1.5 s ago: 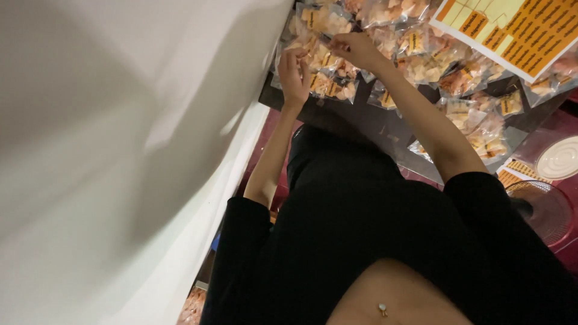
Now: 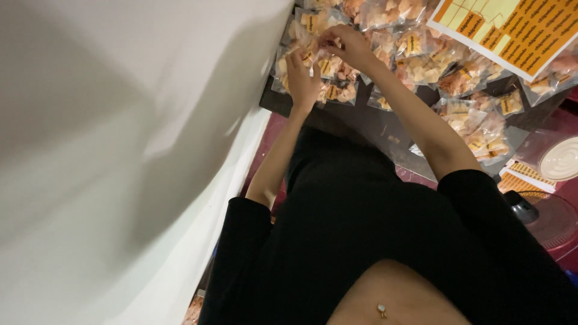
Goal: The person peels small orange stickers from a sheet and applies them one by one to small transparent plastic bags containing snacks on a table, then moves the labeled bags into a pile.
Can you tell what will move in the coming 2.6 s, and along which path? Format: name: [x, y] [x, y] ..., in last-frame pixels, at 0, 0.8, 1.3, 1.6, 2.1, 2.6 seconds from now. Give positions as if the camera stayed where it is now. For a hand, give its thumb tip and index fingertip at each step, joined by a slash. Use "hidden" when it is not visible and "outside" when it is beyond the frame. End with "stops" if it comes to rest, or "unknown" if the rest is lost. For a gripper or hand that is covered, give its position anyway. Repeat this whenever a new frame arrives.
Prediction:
small clear snack bag: [312, 50] [335, 20] [332, 18] [334, 21] [340, 27] [340, 27]
small clear snack bag: hidden outside outside outside outside [325, 9]
left hand: [315, 62]/[308, 53] [306, 32]/[310, 10] [311, 37]/[308, 12] [312, 38]/[317, 18] outside outside/[316, 0]
right hand: [321, 45]/[322, 45] [337, 31]/[348, 19] [347, 15]/[343, 18] [334, 31]/[331, 30] [335, 28]/[338, 15] outside

